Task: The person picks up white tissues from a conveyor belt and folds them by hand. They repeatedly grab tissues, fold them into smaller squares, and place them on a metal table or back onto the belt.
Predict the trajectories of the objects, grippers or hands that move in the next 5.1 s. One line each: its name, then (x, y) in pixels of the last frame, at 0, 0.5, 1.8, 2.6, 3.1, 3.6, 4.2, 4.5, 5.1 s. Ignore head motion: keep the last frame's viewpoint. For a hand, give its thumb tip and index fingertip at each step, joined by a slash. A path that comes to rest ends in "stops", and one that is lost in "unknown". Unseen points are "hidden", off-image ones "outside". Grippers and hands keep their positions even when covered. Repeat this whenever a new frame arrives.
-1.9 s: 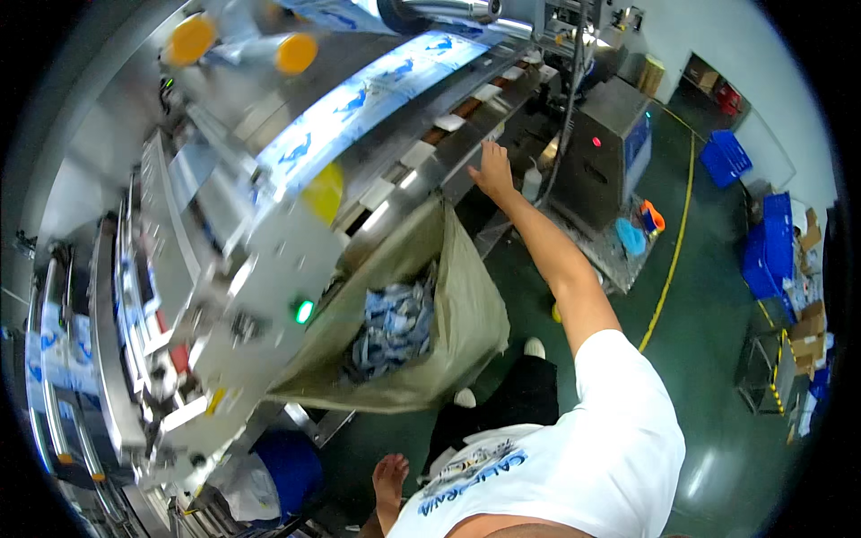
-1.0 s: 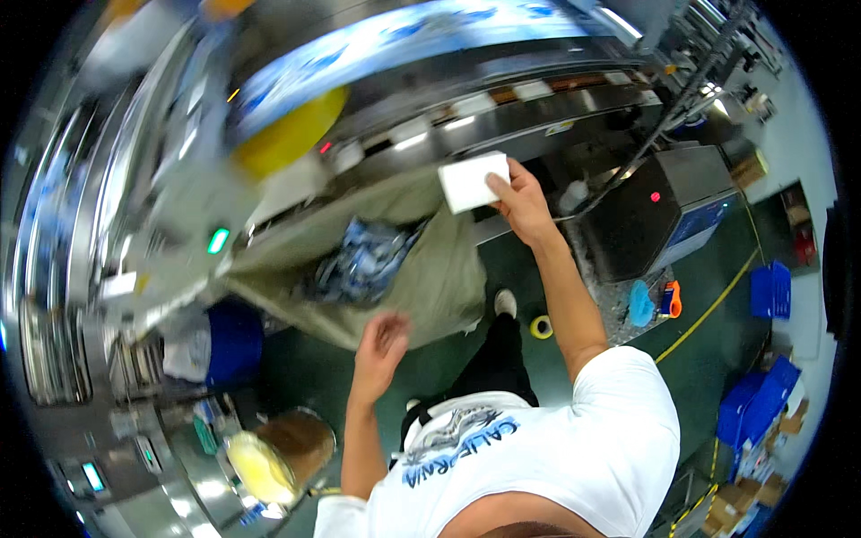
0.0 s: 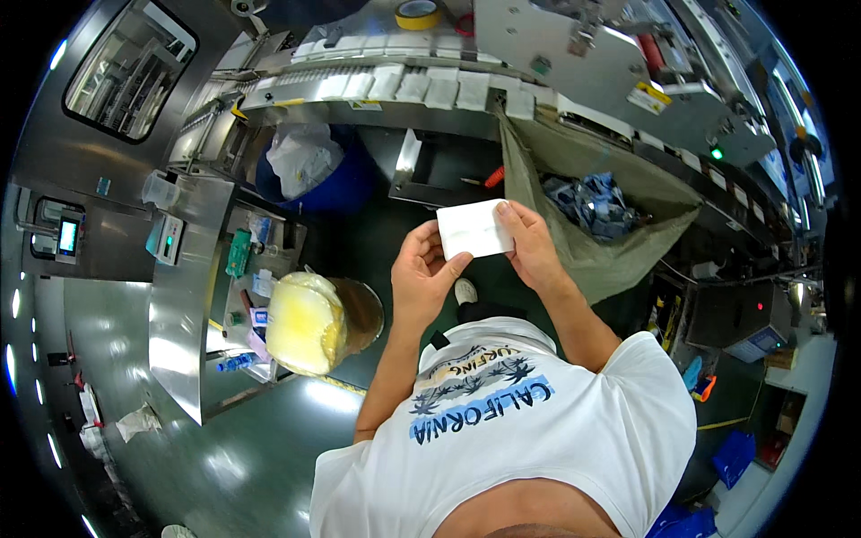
white folded tissue stack: (475, 229) (426, 178) (325, 67) hidden hidden hidden hidden hidden hidden
crumpled white tissue wad: hidden hidden hidden (251, 92) (233, 84) (235, 87) (231, 89) (234, 84) (251, 109)
left hand: (470, 256)/(445, 222) (409, 190)/(404, 168) (232, 80)/(224, 80) (249, 87)/(236, 81) (235, 75)/(238, 79) (237, 80)/(235, 82) (226, 83)/(234, 83) (231, 76)/(235, 79) (246, 105)/(260, 102)
right hand: (502, 209)/(486, 215) (449, 167)/(445, 173) (329, 61)/(331, 53) (252, 78)/(252, 74) (237, 79)/(237, 77) (236, 79)/(234, 75) (230, 86)/(232, 80) (235, 82)/(238, 75) (254, 109)/(260, 99)

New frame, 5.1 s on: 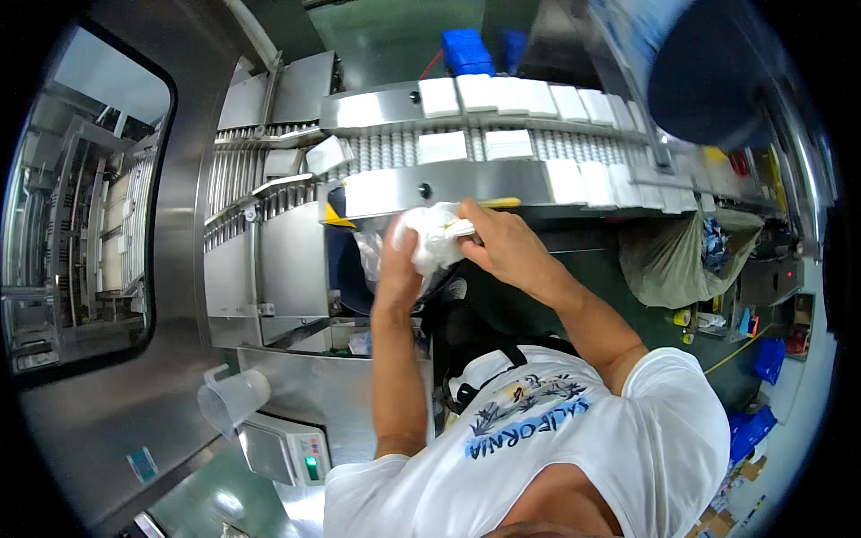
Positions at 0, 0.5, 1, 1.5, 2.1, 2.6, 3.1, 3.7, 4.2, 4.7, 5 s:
crumpled white tissue wad: (432, 237) (480, 327) (584, 313) (540, 381) (515, 391) (493, 405) (536, 384) (635, 388) (547, 455) (355, 479) (348, 472)
rumpled white tissue stack: hidden (428, 137) (574, 235) (526, 345) (500, 355) (487, 372) (534, 349) (623, 345) (559, 382) (595, 371) (632, 374)
white folded tissue stack: hidden hidden hidden (675, 210) (678, 198) (629, 146) hidden hidden hidden hidden hidden
left hand: (414, 228)/(421, 211) (464, 333)/(463, 297) (557, 301)/(556, 261) (514, 378)/(517, 341) (507, 349)/(500, 338) (477, 370)/(477, 349) (516, 338)/(533, 336) (624, 404)/(621, 356) (551, 473)/(547, 428) (352, 471)/(336, 467) (342, 461)/(330, 457)
right hand: (458, 243)/(462, 218) (440, 117)/(455, 110) (583, 238)/(588, 219) (611, 300)/(615, 262) (668, 203)/(672, 185) (632, 129)/(627, 128) (647, 266)/(644, 248) (633, 345)/(617, 328) (580, 362)/(544, 361) (597, 387)/(591, 350) (624, 390)/(644, 350)

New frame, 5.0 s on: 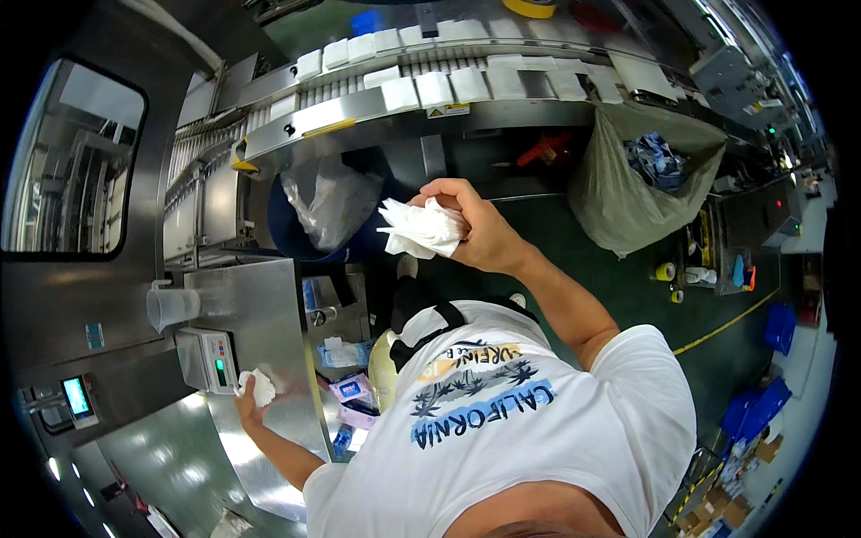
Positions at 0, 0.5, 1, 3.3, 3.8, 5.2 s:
rumpled white tissue stack: (422, 227) (446, 223) (458, 249) (562, 232) (543, 244) (510, 268)
left hand: (252, 375)/(250, 377) (234, 346)/(212, 353) (420, 249)/(454, 198) (550, 242)/(545, 216) (541, 254)/(532, 233) (503, 277)/(497, 249)
right hand: (427, 253)/(424, 194) (447, 244)/(460, 199) (459, 267)/(473, 216) (581, 243)/(601, 205) (584, 240)/(562, 226) (557, 276)/(546, 229)

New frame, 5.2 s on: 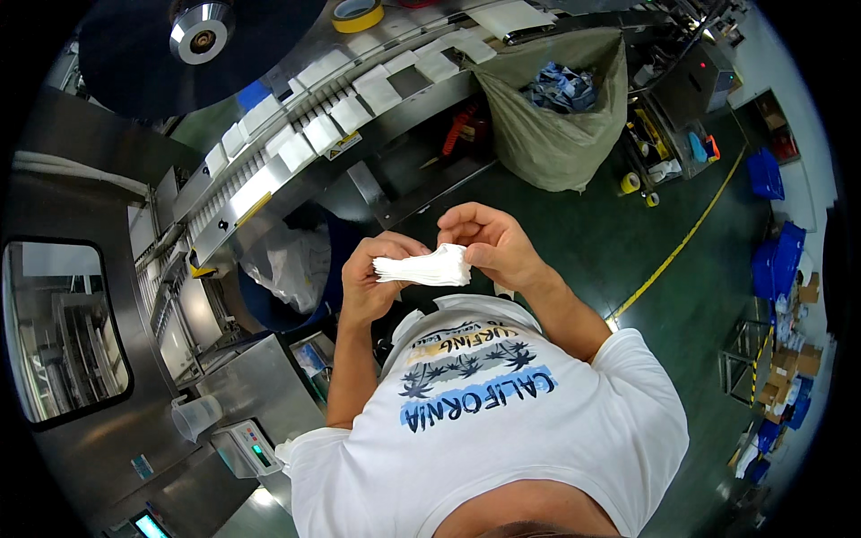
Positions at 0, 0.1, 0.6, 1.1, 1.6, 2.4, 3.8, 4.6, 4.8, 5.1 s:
rumpled white tissue stack: (424, 268) (424, 274) (422, 253) (416, 213) (422, 228) (413, 232) (290, 361) (285, 389) stops
left hand: (424, 277)/(405, 257) (421, 284)/(404, 261) (418, 259)/(395, 234) (414, 219)/(393, 205) (411, 229)/(399, 216) (395, 237)/(391, 222) (280, 375)/(275, 370) (284, 393)/(277, 404) (279, 390)/(276, 401) (277, 392)/(272, 400)
right hand: (466, 256)/(442, 218) (465, 256)/(447, 228) (469, 254)/(459, 230) (443, 229)/(454, 185) (444, 231)/(451, 200) (425, 225)/(419, 209) (283, 361)/(282, 350) (170, 258)/(163, 267) (161, 264)/(159, 265) (166, 257)/(164, 258)

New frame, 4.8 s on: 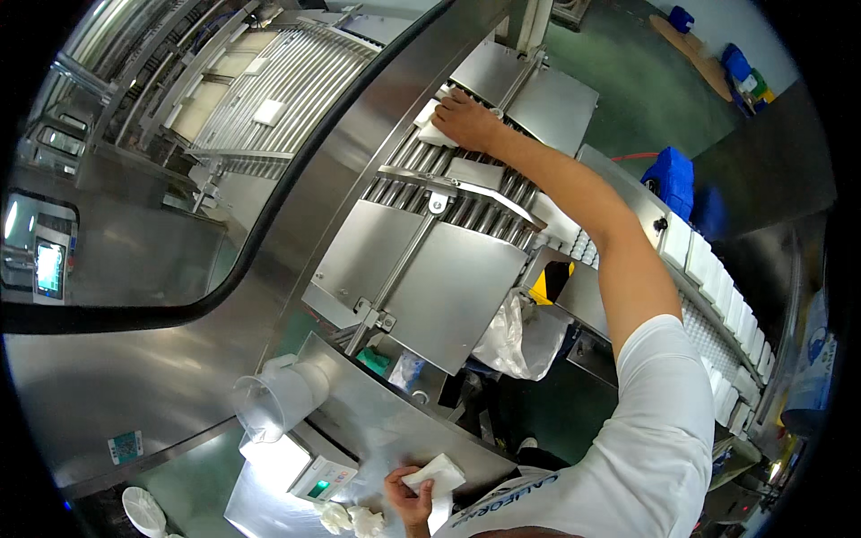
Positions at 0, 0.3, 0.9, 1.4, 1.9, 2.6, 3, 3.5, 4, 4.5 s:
rumpled white tissue stack: (436, 477) (431, 477) (452, 480) outside outside outside outside (246, 513) (227, 482) (211, 450)
white folded tissue stack: (437, 132) (461, 145) (577, 474) (454, 507) (449, 512) (443, 518) stops
left hand: (433, 479)/(406, 470) (428, 476)/(404, 467) (443, 480)/(427, 466) outside/(598, 532) outside/(643, 531) outside/(634, 530) outside/(575, 533) (304, 468)/(290, 454) (296, 422)/(277, 405) (247, 446)/(231, 423)
right hand: (448, 125)/(444, 121) (472, 138)/(466, 133) (570, 490)/(561, 479) (457, 511)/(440, 499) (532, 478)/(518, 462) outside/(625, 529) outside/(598, 537) (560, 512)/(565, 495) (567, 504)/(572, 492) (572, 495)/(575, 483)

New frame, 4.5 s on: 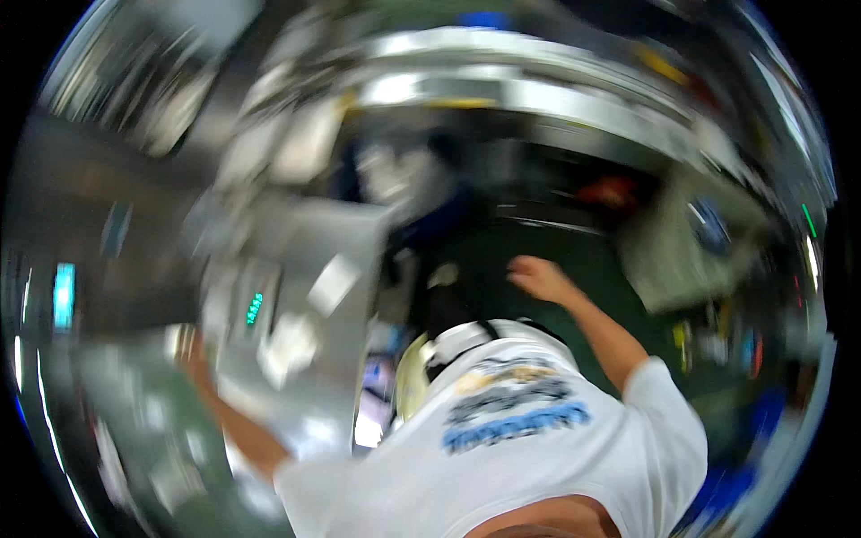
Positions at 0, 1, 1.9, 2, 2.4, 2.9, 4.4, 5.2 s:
rumpled white tissue stack: (179, 342) (210, 342) (567, 248) (586, 256) (596, 240) (611, 238) (490, 77) (472, 76)
left hand: (202, 324)/(193, 317) (206, 326)/(200, 322) (558, 261)/(560, 233) (581, 272)/(579, 235) (590, 244)/(584, 224) (606, 233)/(595, 226) (478, 69)/(459, 62) (348, 216)/(336, 210)
right hand: (513, 278)/(512, 269) (514, 289)/(518, 281) (569, 266)/(579, 240) (595, 266)/(604, 243) (620, 240)/(614, 225) (633, 237)/(630, 227) (507, 72)/(514, 72) (462, 67)/(469, 70)

